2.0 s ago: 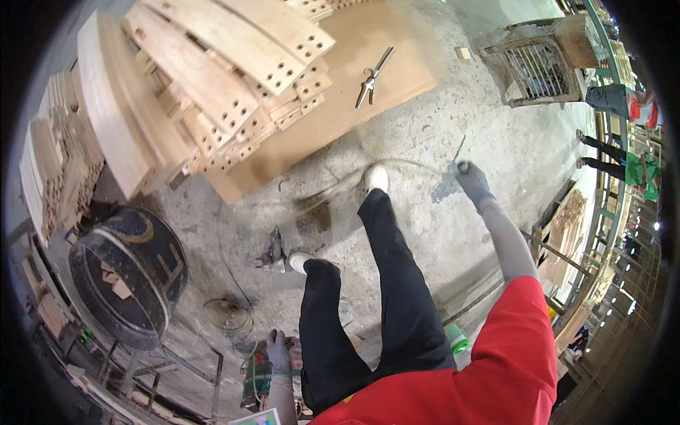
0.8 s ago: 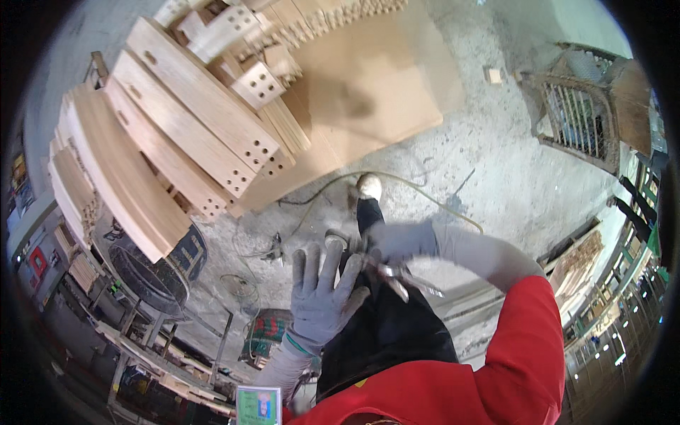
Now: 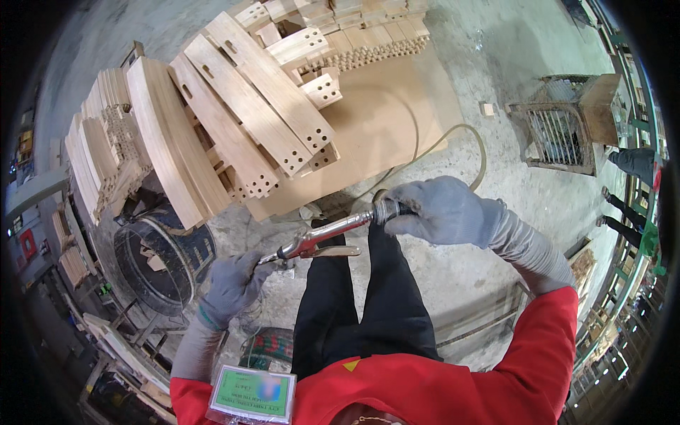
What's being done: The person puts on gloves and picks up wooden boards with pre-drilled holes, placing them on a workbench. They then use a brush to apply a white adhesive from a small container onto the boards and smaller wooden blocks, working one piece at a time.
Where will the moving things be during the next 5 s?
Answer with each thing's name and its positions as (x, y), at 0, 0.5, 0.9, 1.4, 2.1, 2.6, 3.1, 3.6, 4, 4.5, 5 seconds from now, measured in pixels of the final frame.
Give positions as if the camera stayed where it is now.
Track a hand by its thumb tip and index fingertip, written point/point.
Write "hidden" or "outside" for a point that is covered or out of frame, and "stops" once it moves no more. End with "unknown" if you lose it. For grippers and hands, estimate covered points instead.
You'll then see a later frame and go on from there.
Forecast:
metal air blow gun with hose: (313, 238) (294, 299) (405, 208) (354, 225) (347, 197) (258, 70) (234, 122) (284, 36) (278, 44) stops
curved wooden board with holes and slot: (223, 127) (223, 127) (223, 127) (223, 127) (223, 127) (223, 127) (223, 127) (223, 127) (218, 124) (238, 105) (236, 110)
curved wooden board with holes and slot: (246, 104) (246, 104) (246, 104) (246, 104) (246, 104) (246, 104) (246, 104) (246, 104) (246, 104) (262, 103) hidden
left hand: (269, 270)/(262, 268) (265, 310)/(254, 297) (285, 214)/(264, 187) (246, 189)/(253, 196) (256, 174)/(245, 167) (255, 172)/(251, 165) (255, 162)/(246, 159) (266, 177)/(260, 175) (242, 164)/(255, 173) (267, 147)/(262, 153) (269, 151)/(255, 152)
right hand: (392, 230)/(396, 210) (371, 304)/(366, 280) (391, 242)/(396, 253) (356, 246)/(363, 251) (349, 211)/(359, 223) (255, 85)/(268, 103) (245, 124)/(264, 136) (296, 68)/(293, 48) (305, 125)/(308, 110) (318, 127)/(339, 116) (353, 106)/(354, 110)

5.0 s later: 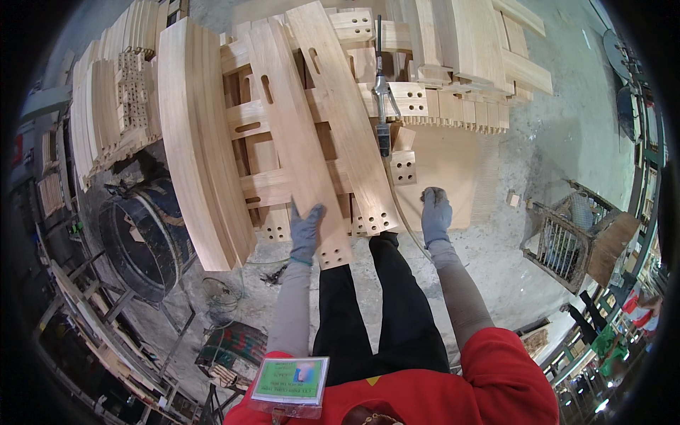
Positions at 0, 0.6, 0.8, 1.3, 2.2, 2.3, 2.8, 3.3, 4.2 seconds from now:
curved wooden board with holes and slot: (297, 147) (281, 154) (281, 154) (306, 227) (562, 204) (615, 276) outside outside outside
curved wooden board with holes and slot: hidden hidden hidden hidden (560, 157) (637, 238) outside outside outside
curved wooden board with holes and slot: (345, 119) (335, 124) (323, 137) (280, 150) (519, 223) (555, 264) outside outside outside
left hand: (319, 204)/(297, 191) (352, 193)/(334, 189) (335, 211)/(325, 209) (273, 255)/(283, 247) (323, 314)/(317, 265) (354, 339)/(354, 285) outside/(498, 424) outside outside
right hand: (423, 191)/(420, 192) (380, 230)/(373, 223) (358, 231)/(357, 218) (297, 156)/(324, 142) (413, 398)/(443, 400) outside outside outside outside

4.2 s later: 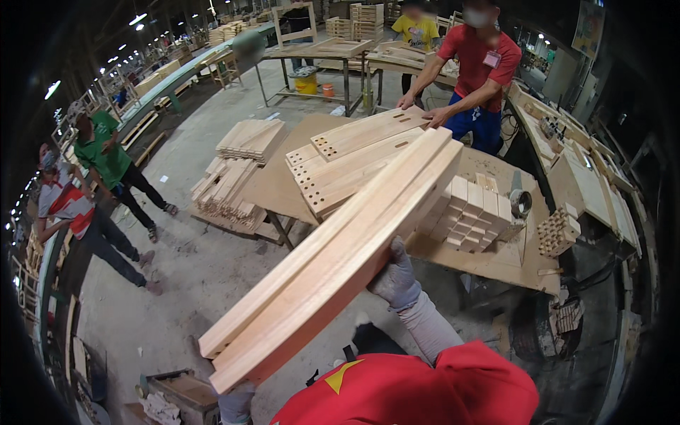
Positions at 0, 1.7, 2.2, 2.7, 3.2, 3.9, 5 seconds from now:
curved wooden board with holes and slot: (324, 232) (336, 127) (335, 132) hidden hidden hidden hidden
curved wooden board with holes and slot: (335, 244) (339, 135) (340, 144) hidden hidden hidden hidden
curved wooden board with holes and slot: (348, 262) (350, 164) (350, 164) hidden hidden hidden hidden
left hand: (245, 376)/(195, 339) (285, 154)/(293, 157) (214, 136)/(201, 133) (299, 385)/(283, 390) outside outside outside
right hand: (398, 241)/(366, 228) (388, 157)/(391, 154) (358, 149)/(359, 143) (246, 295)/(243, 298) outside outside outside

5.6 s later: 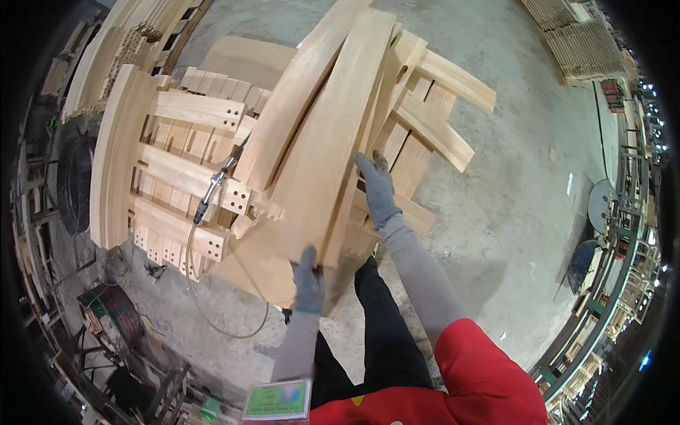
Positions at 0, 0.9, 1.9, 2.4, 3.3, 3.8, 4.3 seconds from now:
curved wooden board with holes and slot: (331, 138) (351, 159) (395, 169) (370, 159) (365, 153) (397, 157) (387, 162)
curved wooden board with holes and slot: (352, 149) (370, 165) (422, 138) (396, 169) (414, 174) stops
curved wooden board with holes and slot: hidden (385, 172) (430, 153) (422, 176) (437, 178) (451, 192) (451, 188)
left hand: (302, 250)/(295, 241) (348, 287)/(329, 272) (382, 241)/(371, 228) (353, 211)/(333, 212) (349, 209)/(328, 205) (399, 199)/(372, 164) (359, 192)/(355, 177)
right hand: (357, 158)/(368, 155) (401, 150)/(387, 146) (421, 169)/(412, 168) (425, 171)/(423, 175) (442, 183)/(444, 178) (453, 195)/(455, 188) (457, 192)/(454, 185)

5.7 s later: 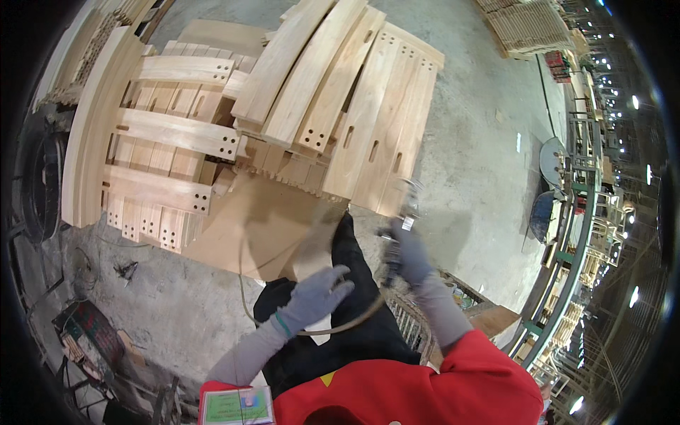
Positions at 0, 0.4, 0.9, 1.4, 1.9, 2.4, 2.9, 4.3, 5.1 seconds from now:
metal air blow gun with hose: (405, 221) (379, 226) (445, 138) (407, 72) (400, 166) (362, 226) (131, 175) (151, 141) (151, 141)
curved wooden board with holes and slot: (363, 112) (363, 112) (363, 112) (363, 112) (364, 109) (364, 110) (364, 110) (407, 98) (425, 116)
curved wooden board with holes and slot: (389, 122) (389, 122) (389, 122) (389, 122) (389, 122) (389, 122) (389, 122) (413, 85) (434, 119)
left hand: (344, 283)/(337, 262) (330, 193)/(311, 181) (342, 185)/(319, 173) (338, 186)/(322, 174) (329, 198)/(310, 196) (347, 273)/(345, 257) (148, 192)/(148, 199) (372, 174)/(352, 164) (442, 260)/(412, 222)
right hand: (391, 229)/(385, 232) (376, 244)/(377, 252) (449, 127)/(441, 140) (414, 60)/(410, 75) (401, 178)/(395, 187) (354, 218)/(345, 223) (361, 198)/(357, 195) (417, 109)/(402, 108) (460, 122)/(438, 113)

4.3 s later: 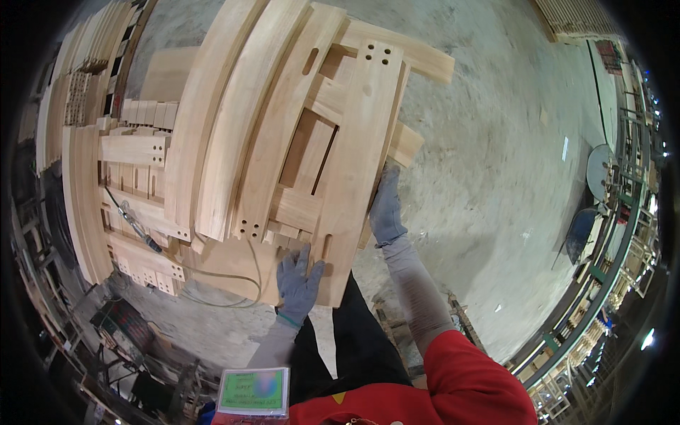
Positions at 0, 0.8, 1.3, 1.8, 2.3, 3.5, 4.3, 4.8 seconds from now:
curved wooden board with holes and slot: (356, 170) (267, 333) outside outside outside outside outside outside
curved wooden board with holes and slot: (389, 122) (346, 266) outside outside outside outside outside outside
left hand: (318, 262)/(297, 248) (333, 401)/(285, 386) outside outside outside outside outside outside
right hand: (387, 169)/(373, 160) (407, 253)/(384, 220) unknown

